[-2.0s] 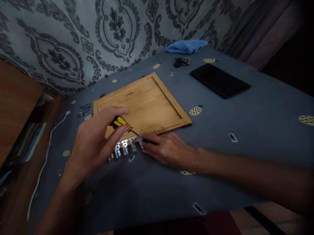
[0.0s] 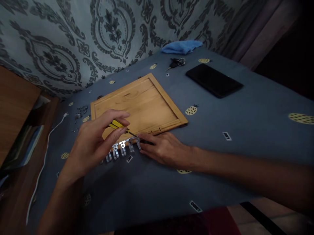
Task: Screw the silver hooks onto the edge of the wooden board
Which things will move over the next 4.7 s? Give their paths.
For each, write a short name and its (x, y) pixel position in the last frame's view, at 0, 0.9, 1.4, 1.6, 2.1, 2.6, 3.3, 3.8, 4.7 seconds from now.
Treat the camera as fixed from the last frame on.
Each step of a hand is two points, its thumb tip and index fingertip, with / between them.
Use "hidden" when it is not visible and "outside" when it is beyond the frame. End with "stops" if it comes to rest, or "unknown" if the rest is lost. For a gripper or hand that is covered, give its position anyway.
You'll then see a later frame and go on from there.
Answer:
left hand: (125, 128)/(131, 117) (134, 99)/(132, 110) (135, 85)/(134, 106) (135, 88)/(134, 108) (136, 89)/(133, 107) (131, 108)/(122, 115) (127, 119)/(120, 121) (128, 118)/(122, 120) (123, 126)/(122, 124)

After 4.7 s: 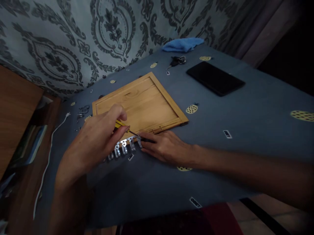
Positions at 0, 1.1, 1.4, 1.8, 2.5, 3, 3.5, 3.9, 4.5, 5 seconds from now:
yellow and black screwdriver: (122, 125) (123, 125) (122, 123) (124, 122) (128, 123) (126, 124) (128, 124) (128, 124) (125, 124) (124, 127)
left hand: (125, 125)/(124, 123) (129, 122)/(125, 128) (126, 122)/(122, 121) (127, 120)/(124, 119) (135, 92)/(133, 114) (132, 92)/(131, 102) (124, 85)/(132, 107) (133, 92)/(133, 107) (139, 95)/(136, 106) (141, 106)/(139, 105)

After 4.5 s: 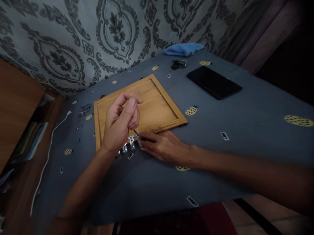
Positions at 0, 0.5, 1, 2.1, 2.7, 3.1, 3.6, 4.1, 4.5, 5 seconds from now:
yellow and black screwdriver: (128, 121) (127, 125) (125, 123) (126, 123) (129, 122) (125, 122) (127, 123) (112, 113) (118, 119) (121, 126)
left hand: (143, 94)/(139, 105) (144, 105)/(142, 104) (140, 94)/(138, 101) (135, 91)/(132, 102) (143, 106)/(139, 112) (135, 113)/(128, 113) (136, 119)/(133, 115) (123, 115)/(114, 114) (125, 123)/(119, 123) (129, 131)/(121, 130)

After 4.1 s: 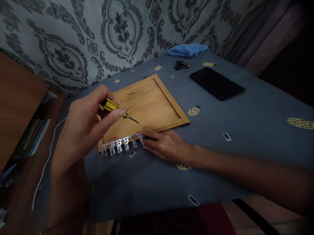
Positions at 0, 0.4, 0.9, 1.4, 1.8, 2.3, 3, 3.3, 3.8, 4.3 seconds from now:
yellow and black screwdriver: (117, 110) (122, 117) (125, 123) (124, 122) (127, 123) (131, 119) (133, 120) (135, 120) (136, 121) (132, 118)
left hand: (128, 112)/(119, 111) (128, 121)/(122, 120) (133, 128)/(125, 128) (130, 124)/(122, 126) (132, 126)/(123, 126) (134, 119)/(131, 121) (149, 93)/(140, 108) (150, 98)/(143, 107) (153, 103)/(148, 109) (143, 96)/(138, 98)

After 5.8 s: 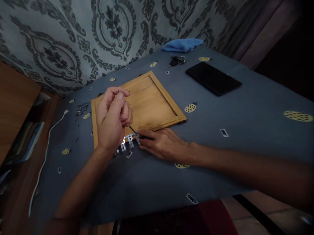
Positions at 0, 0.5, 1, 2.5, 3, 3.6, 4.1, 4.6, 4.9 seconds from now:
yellow and black screwdriver: (123, 119) (124, 119) (126, 120) (128, 123) (110, 116) (123, 120) (126, 120) (120, 121) (124, 122)
left hand: (128, 87)/(127, 97) (129, 88)/(126, 98) (134, 94)/(131, 98) (142, 90)/(140, 99) (105, 79)/(111, 90) (125, 86)/(125, 96) (136, 100)/(138, 107) (127, 122)/(125, 121) (132, 122)/(128, 124)

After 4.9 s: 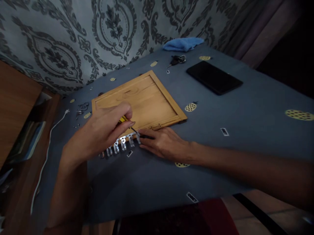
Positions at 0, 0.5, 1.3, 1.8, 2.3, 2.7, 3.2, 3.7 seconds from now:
yellow and black screwdriver: (125, 121) (128, 121) (115, 116) (122, 121) (125, 123) (126, 122) (125, 122) (112, 118)
left hand: (133, 121)/(128, 124) (137, 120)/(130, 124) (130, 115)/(119, 118) (135, 119)/(125, 124) (134, 124)/(128, 126) (128, 125)/(127, 125) (129, 123)/(126, 123) (119, 120)/(113, 119)

